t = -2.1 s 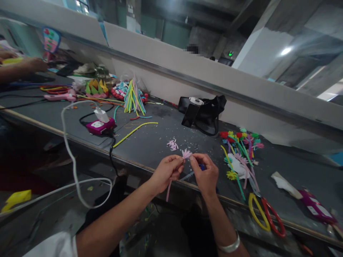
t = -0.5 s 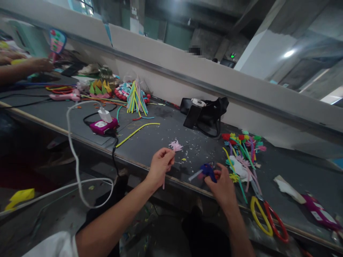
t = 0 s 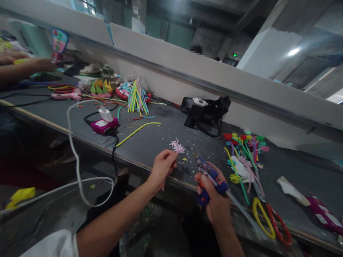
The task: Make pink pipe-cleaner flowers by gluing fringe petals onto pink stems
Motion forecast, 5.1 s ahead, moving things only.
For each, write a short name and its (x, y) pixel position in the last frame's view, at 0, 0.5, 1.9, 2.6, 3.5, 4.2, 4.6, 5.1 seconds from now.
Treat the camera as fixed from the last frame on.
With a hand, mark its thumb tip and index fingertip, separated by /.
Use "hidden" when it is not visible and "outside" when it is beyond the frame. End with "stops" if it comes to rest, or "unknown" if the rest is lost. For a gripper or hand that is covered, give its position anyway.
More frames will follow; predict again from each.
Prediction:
pink pipe-cleaner flower with stem: (176, 155) (181, 159) (182, 159) (176, 154) (165, 149) (170, 151) (181, 157) (186, 159)
blue hot glue gun: (211, 178) (204, 180) (204, 180) (212, 181) (217, 187) stops
single pink petal piece: hidden hidden hidden hidden hidden hidden (193, 166) (192, 158)
left hand: (179, 154)/(175, 159) (183, 159)/(180, 162) (184, 158)/(181, 163) (178, 154)/(174, 158) (168, 147)/(164, 152) (173, 150)/(169, 155) (183, 156)/(178, 161) (187, 161)/(184, 164)
right hand: (203, 177)/(208, 166) (194, 179)/(200, 167) (192, 178)/(198, 171) (201, 179)/(223, 162) (194, 151)/(193, 149) unknown

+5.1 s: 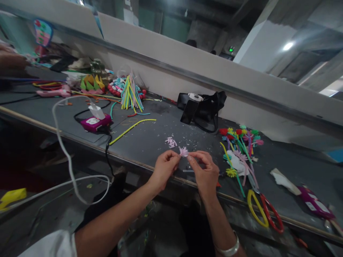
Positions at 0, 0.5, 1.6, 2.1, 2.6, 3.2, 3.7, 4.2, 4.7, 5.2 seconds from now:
pink pipe-cleaner flower with stem: (181, 156) (182, 156) (183, 156) (184, 157) (184, 158) (188, 161) (192, 161) (188, 158) (188, 158) (186, 157)
left hand: (181, 157)/(179, 161) (183, 157)/(180, 163) (183, 157)/(181, 162) (186, 157)/(184, 160) (186, 157)/(186, 163) (190, 161)/(187, 169) (192, 164)/(188, 168) (189, 161)/(188, 167) (188, 160)/(189, 168) (187, 159)/(188, 165)
right hand: (191, 157)/(190, 155) (190, 157)/(189, 156) (193, 156)/(193, 154) (193, 162)/(195, 158) (197, 162)/(198, 153) (190, 162)/(188, 159) (193, 162)/(191, 163) (189, 164)/(188, 161) (197, 162)/(193, 167) (197, 162)/(191, 161)

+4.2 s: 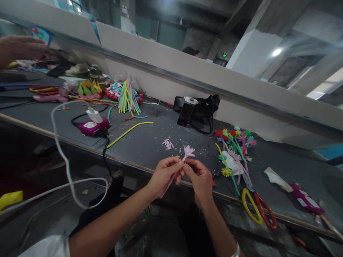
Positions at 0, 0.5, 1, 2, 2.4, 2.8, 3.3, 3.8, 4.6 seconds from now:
pink pipe-cleaner flower with stem: (184, 158) (184, 159) (182, 158) (181, 156) (183, 157) (187, 161) (187, 159) (191, 161) (185, 158)
left hand: (185, 162)/(184, 167) (184, 161)/(185, 168) (183, 159)/(184, 165) (183, 157)/(184, 163) (185, 159)/(183, 164) (190, 164)/(185, 168) (190, 162)/(185, 167) (192, 163)/(190, 168) (188, 158)/(189, 161)
right hand: (185, 165)/(185, 162) (193, 163)/(189, 168) (193, 162)/(188, 162) (192, 163)/(193, 174) (188, 163)/(186, 159) (190, 163)/(188, 167) (194, 161)/(194, 169) unknown

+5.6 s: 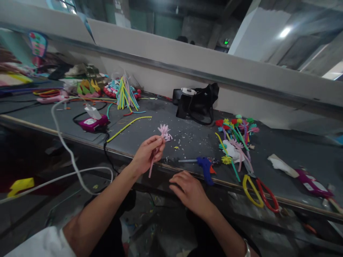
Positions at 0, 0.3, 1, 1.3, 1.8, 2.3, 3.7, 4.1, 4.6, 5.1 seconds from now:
pink pipe-cleaner flower with stem: (161, 140) (161, 141) (161, 140) (170, 147) (168, 146) (180, 156) (187, 157) stops
left hand: (163, 140)/(163, 143) (163, 140)/(163, 143) (164, 140)/(164, 143) (171, 147)/(172, 148) (170, 146)/(171, 149) (180, 155)/(181, 158) (189, 159)/(186, 164) (190, 157)/(186, 163) (187, 158)/(185, 162) (187, 156)/(183, 161)
right hand: (171, 187)/(168, 184) (166, 169)/(171, 158) (164, 195)/(167, 195) (184, 173)/(179, 164) (180, 176)/(179, 181) (187, 166)/(181, 160) (189, 157)/(188, 158) (190, 157)/(189, 159) (188, 158)/(186, 158) (187, 158)/(185, 160)

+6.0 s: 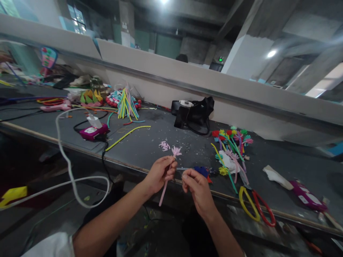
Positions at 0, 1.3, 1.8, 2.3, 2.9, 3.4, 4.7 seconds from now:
pink pipe-cleaner flower with stem: (173, 162) (168, 151) (170, 156) (176, 158) (173, 154) (177, 157) (179, 158)
blue hot glue gun: (203, 173) (203, 173) (201, 173) (231, 176) (204, 176) stops
left hand: (177, 159)/(173, 162) (172, 152)/(169, 155) (174, 155)/(169, 159) (179, 157)/(175, 161) (177, 155)/(173, 158) (180, 158)/(177, 162) (182, 160)/(178, 163)
right hand: (183, 175)/(183, 181) (150, 191)/(156, 195) (199, 177)/(208, 170) (231, 179)/(227, 167) (201, 173)/(193, 173) (197, 176)/(192, 183) (194, 177)/(193, 185)

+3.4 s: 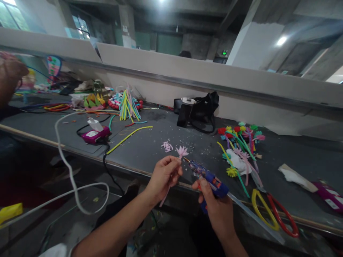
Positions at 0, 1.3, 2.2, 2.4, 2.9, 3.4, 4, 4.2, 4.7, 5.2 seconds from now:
pink pipe-cleaner flower with stem: (179, 158) (181, 160) (179, 160) (177, 160) (160, 156) (157, 155) (155, 155) (156, 156) (161, 158) (167, 159)
blue hot glue gun: (209, 182) (208, 181) (207, 183) (203, 186) (199, 177) (195, 177) (197, 167) stops
small pile of pink petal pieces: (167, 146) (167, 146) (167, 146) (167, 146) (167, 146) (167, 146) (167, 146) (165, 148) (174, 161) (174, 161)
left hand: (182, 160)/(179, 165) (184, 162)/(180, 166) (182, 162)/(179, 166) (180, 161)/(178, 165) (165, 154)/(162, 160) (160, 154)/(158, 158) (158, 153)/(156, 157) (160, 154)/(158, 158) (165, 155)/(162, 159) (171, 158)/(168, 161)
right hand: (201, 180)/(197, 187) (199, 181)/(198, 189) (198, 184)/(198, 189) (194, 187)/(198, 191) (194, 179)/(203, 177) (194, 184)/(200, 172) (175, 145)/(170, 139) (170, 146)/(162, 143) (189, 156)/(185, 156) (185, 157)/(183, 158)

